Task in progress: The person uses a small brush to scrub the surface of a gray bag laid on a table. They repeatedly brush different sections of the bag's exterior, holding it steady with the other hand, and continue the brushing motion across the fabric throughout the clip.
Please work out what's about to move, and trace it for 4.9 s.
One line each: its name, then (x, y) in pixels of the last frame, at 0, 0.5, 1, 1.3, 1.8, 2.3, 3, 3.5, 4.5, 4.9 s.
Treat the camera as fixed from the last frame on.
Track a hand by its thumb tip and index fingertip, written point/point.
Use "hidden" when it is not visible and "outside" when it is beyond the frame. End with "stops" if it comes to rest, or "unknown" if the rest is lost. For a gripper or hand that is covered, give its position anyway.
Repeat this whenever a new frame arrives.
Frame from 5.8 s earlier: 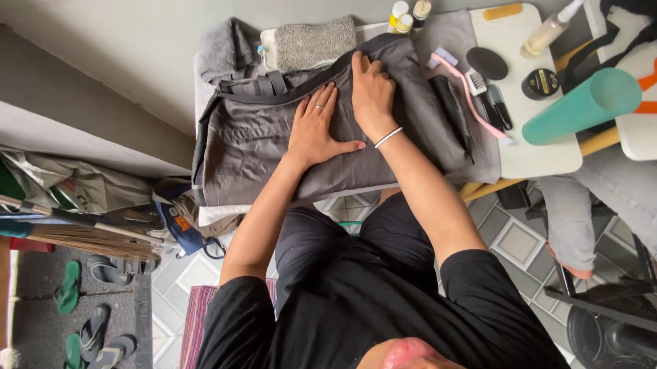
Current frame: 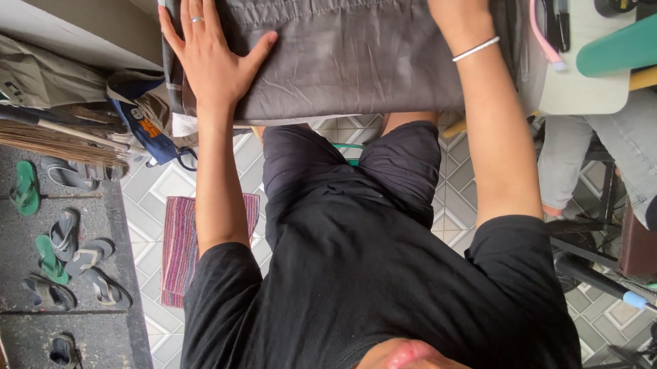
small wooden brush with black bristles: hidden (274, 52) (300, 31) (290, 35) (272, 41) (249, 49) (379, 32) (418, 48) (414, 15) (372, 23)
left hand: (280, 31)/outside (228, 22)/outside (228, 22)/(211, 2) (229, 25)/(217, 18) (221, 33)/(209, 17) (201, 50)/(168, 20) (204, 49)/(170, 17) (206, 50)/(183, 19) (349, 31)/outside (342, 24)/outside

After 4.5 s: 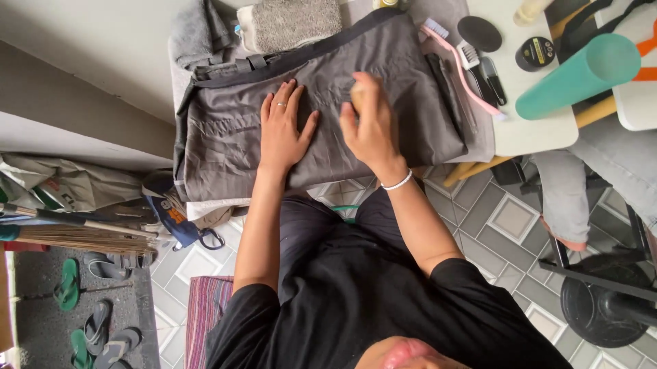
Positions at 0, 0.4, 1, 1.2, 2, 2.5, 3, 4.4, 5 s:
small wooden brush with black bristles: (356, 95) (334, 104) (297, 96) (288, 75) (323, 121) (302, 100) (291, 82) (276, 82) (274, 97)
left hand: (318, 113)/(303, 87) (312, 109)/(303, 88) (295, 101)/(273, 80) (305, 107)/(272, 78) (334, 148)/(300, 79) (342, 151)/(287, 77) (340, 141)/(279, 79) (249, 85)/(258, 71) (256, 81)/(269, 77)
right hand: (346, 101)/(356, 77) (329, 113)/(332, 88) (299, 105)/(297, 89) (291, 86)/(289, 67) (318, 129)/(319, 108) (304, 112)/(295, 88) (288, 86)/(298, 69) (274, 94)/(283, 78) (270, 102)/(282, 87)

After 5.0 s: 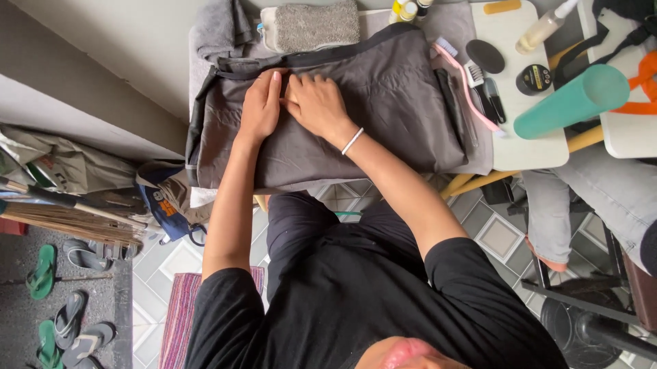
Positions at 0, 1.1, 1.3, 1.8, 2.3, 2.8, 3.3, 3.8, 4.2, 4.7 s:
small wooden brush with black bristles: (288, 94) (294, 89) (287, 73) (289, 88) (308, 154) (287, 109) (280, 128) (272, 146) (280, 164) (256, 109)
left hand: (276, 75)/(288, 74) (275, 78)/(285, 73) (276, 82)/(282, 69) (280, 77)/(286, 75) (292, 79)/(295, 76) (273, 73)/(285, 70) (260, 67)/(274, 61) (264, 68)/(284, 68) (289, 96)/(292, 80) (218, 68)/(260, 77)
right hand: (284, 99)/(297, 86) (287, 102)/(301, 88) (287, 79)/(294, 72) (281, 92)/(293, 85) (299, 162)/(311, 147) (285, 124)/(295, 107) (274, 83)/(270, 72) (266, 154)/(281, 143) (271, 171)/(288, 159) (251, 118)/(263, 110)

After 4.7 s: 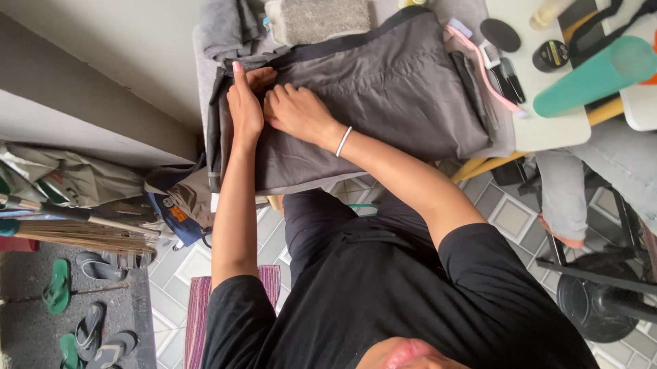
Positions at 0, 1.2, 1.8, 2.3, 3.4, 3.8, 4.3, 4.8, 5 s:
small wooden brush with black bristles: (269, 105) (310, 162) (283, 97) (273, 67) (315, 129) (288, 69) (285, 72) (309, 131) (322, 148)
left hand: (233, 64)/(273, 70) (274, 68)/(280, 64) (269, 72)/(280, 74) (267, 71)/(275, 62) (294, 60)/(294, 66) (267, 45)/(289, 58) (277, 43)/(291, 65) (289, 54)/(291, 62) (297, 62)/(295, 64)
right hand: (265, 114)/(277, 104) (302, 174)/(312, 155) (284, 107)/(293, 96) (272, 71)/(282, 66) (305, 141)/(321, 128) (284, 73)/(297, 68) (292, 77)/(293, 72) (303, 142)/(314, 125) (311, 158)/(325, 143)

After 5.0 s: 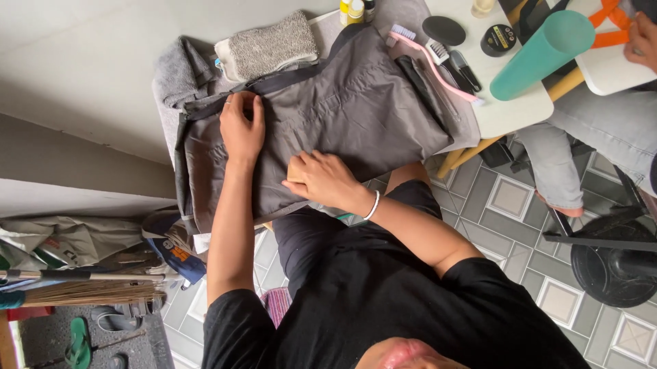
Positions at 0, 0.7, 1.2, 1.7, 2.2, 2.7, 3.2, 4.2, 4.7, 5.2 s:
small wooden brush with black bristles: (296, 172) (265, 104) (272, 115) (305, 168) (298, 132) (281, 89) (303, 87) (320, 73) (278, 99) (321, 110)
left hand: (256, 97)/(255, 98) (243, 97)/(249, 90) (268, 101)/(274, 98) (269, 95)/(273, 97) (273, 101)/(271, 96) (282, 112)/(272, 90) (307, 127)/(272, 88) (307, 131)/(265, 88) (302, 130)/(268, 87) (336, 130)/(309, 95)
right hand: (287, 184)/(299, 167) (267, 105)/(271, 103) (268, 126)/(275, 113) (299, 178)/(307, 160) (289, 143)/(304, 128) (275, 97)/(289, 85) (297, 94)/(314, 79) (315, 78)/(332, 67) (275, 109)/(286, 95) (345, 94)/(334, 82)

